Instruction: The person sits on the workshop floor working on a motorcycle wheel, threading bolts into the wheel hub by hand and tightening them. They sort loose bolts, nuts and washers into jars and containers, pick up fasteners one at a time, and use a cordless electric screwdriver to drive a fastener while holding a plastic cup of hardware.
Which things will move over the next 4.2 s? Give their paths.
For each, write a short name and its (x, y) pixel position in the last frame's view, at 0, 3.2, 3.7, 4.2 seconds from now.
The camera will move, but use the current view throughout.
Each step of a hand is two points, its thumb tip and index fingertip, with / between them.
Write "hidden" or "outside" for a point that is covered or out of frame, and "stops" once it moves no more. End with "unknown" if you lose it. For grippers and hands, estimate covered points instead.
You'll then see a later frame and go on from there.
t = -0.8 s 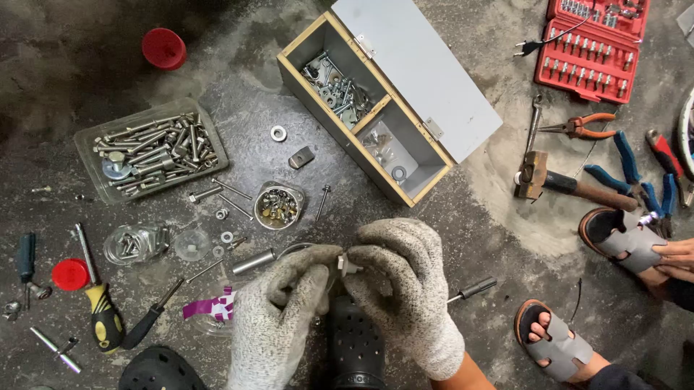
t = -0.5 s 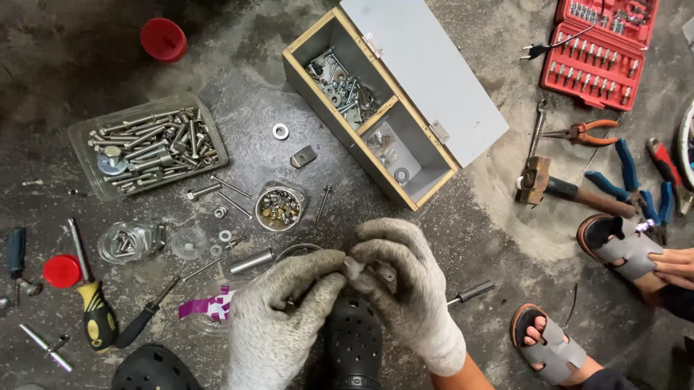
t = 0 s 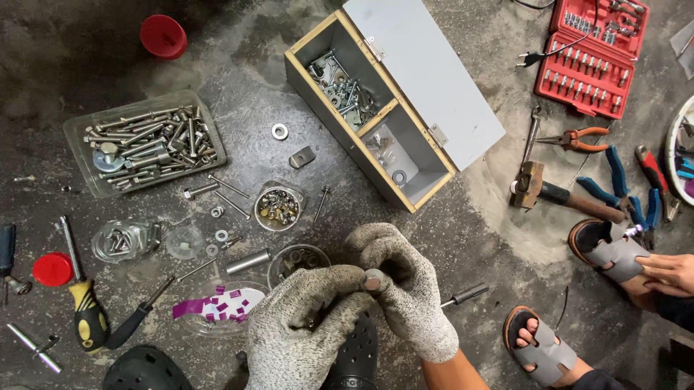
short steel hex bolt: (372, 283) hidden hidden (311, 287)
right hand: (366, 275)/(366, 264) (370, 123)/(362, 120) (389, 106)/(385, 100) (359, 169)/(353, 133)

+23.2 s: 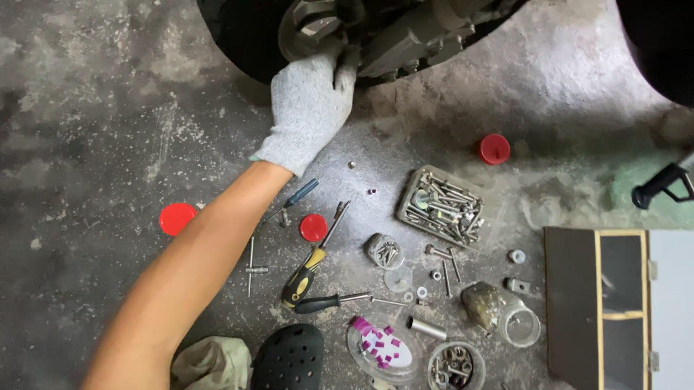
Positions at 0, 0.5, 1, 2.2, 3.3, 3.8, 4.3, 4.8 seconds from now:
short steel hex bolt: hidden hidden hidden hidden (251, 231) (255, 233) (259, 234) (264, 236)
thick round metal washer: hidden hidden hidden (316, 190) (288, 283) (284, 287) (285, 286) hidden
left hand: (352, 60)/(338, 60) (343, 74)/(344, 56) (350, 73)/(349, 49) (270, 176)/(274, 181) (247, 236)/(246, 229) (249, 234)/(248, 229) (258, 232)/(249, 223) (262, 246)/(259, 232)

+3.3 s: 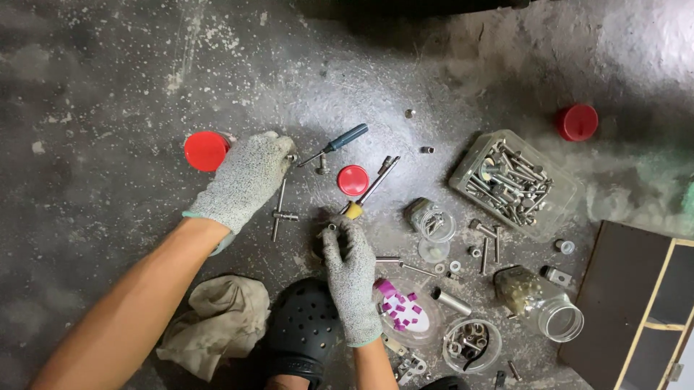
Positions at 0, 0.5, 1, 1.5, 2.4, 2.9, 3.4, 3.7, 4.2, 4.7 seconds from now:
short steel hex bolt: (292, 158) (300, 164) (310, 171) (324, 180) (363, 255) (381, 278) (370, 280) (365, 280) (363, 277) (392, 280)
thick round metal washer: (331, 227) (326, 231) (326, 230) hidden hidden (381, 273) (383, 290) (376, 292) (369, 289) (394, 275)
left hand: (287, 164)/(285, 154) (287, 160)/(286, 153) (298, 158)/(288, 145) (321, 193)/(317, 173) (338, 297)/(371, 262) (364, 299)/(388, 265) (363, 288)/(388, 274) (358, 285)/(379, 268) (349, 294)/(360, 262) (369, 292)/(387, 260)
right hand: (326, 234)/(335, 222) (321, 238)/(328, 225) (323, 236)/(331, 222) (351, 207)/(346, 202) (372, 258)/(363, 241) (376, 291)/(382, 279) (387, 313)/(411, 280) (378, 334)/(393, 278) (373, 315)/(394, 305) (392, 291)/(395, 264)

